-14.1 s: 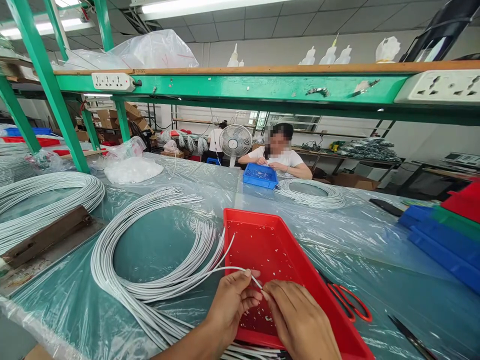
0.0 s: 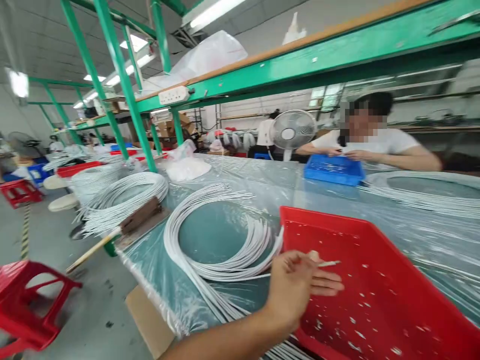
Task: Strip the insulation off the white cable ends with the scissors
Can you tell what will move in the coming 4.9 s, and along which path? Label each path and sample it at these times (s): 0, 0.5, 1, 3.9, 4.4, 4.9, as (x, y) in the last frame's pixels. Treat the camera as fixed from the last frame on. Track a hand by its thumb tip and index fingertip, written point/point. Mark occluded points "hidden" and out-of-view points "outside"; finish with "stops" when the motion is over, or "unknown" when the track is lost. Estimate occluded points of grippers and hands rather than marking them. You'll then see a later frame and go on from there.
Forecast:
red-handled scissors: hidden hidden (379, 299) (371, 341) (369, 334) (370, 329)
single white cable: (269, 275) (273, 271) (278, 267) (290, 248) stops

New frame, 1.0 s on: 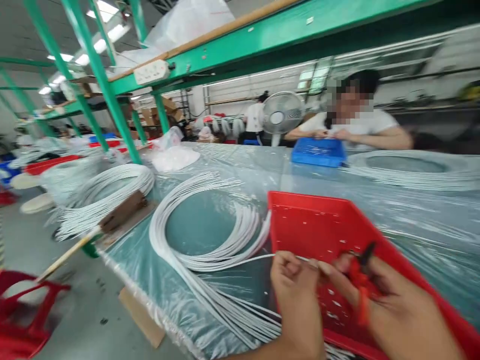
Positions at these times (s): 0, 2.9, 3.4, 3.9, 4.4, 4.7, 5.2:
red-handled scissors: (361, 280) (353, 321) (351, 315) (353, 311) (379, 337) (428, 335) (435, 316)
single white cable: (264, 257) (276, 236) (277, 237) (277, 238) (281, 241) (289, 259) (264, 272)
left hand: (320, 260)/(303, 269) (318, 253)/(311, 265) (313, 250)/(321, 261) (313, 248)/(322, 260) (314, 248)/(321, 259) (337, 269)/(345, 298) (349, 295)/(362, 286)
right hand: (325, 277)/(334, 269) (360, 307)/(338, 351) (353, 307)/(336, 339) (335, 315)/(351, 341) (336, 305)/(386, 337) (359, 300)/(384, 314) (365, 286)/(391, 303)

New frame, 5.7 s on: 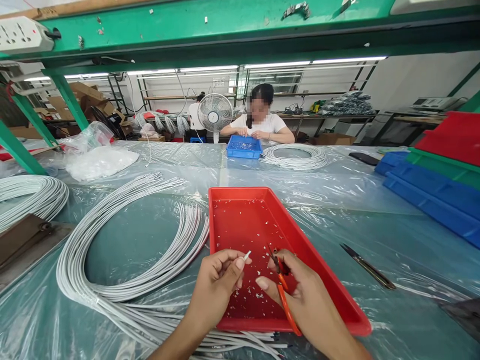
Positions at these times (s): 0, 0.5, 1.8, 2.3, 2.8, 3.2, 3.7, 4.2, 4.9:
red-handled scissors: (282, 285) (276, 290) (282, 292) (280, 291) (282, 291) (280, 293) (280, 293) (281, 292) (292, 290)
single white cable: (184, 298) (186, 300) (189, 295) (191, 295) (192, 295) (192, 295) (194, 292) (196, 294) (195, 289)
left hand: (247, 258)/(253, 265) (255, 265)/(255, 271) (260, 274)/(260, 281) (260, 276)/(260, 282) (260, 273)/(264, 284) (259, 276)/(259, 280) (255, 275)/(258, 280) (256, 272)/(262, 285) (254, 271)/(260, 273)
right hand: (258, 278)/(269, 272) (255, 292)/(284, 294) (259, 292)/(291, 293) (258, 291)/(291, 293) (259, 290)/(292, 294) (257, 291)/(291, 294) (257, 289)/(289, 293) (257, 289)/(291, 292) (262, 281)/(284, 288)

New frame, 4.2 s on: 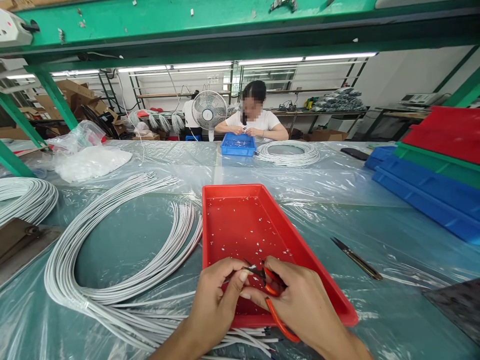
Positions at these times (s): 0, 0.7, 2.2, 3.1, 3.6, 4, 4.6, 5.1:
red-handled scissors: (271, 288) (281, 286) (286, 284) (284, 284) (284, 279) (283, 279) (289, 273) (276, 277)
left hand: (246, 270)/(252, 283) (244, 269)/(249, 271) (244, 278)/(252, 276) (244, 278)/(254, 277) (244, 273)/(253, 280) (247, 273)/(253, 287) (250, 271)/(252, 293) (247, 269)/(252, 282)
right hand: (248, 286)/(280, 288) (252, 279)/(274, 284) (253, 281)/(268, 281) (253, 281)/(268, 282) (252, 277)/(267, 277) (252, 278)/(268, 277) (266, 262)/(273, 266) (263, 273)/(264, 276)

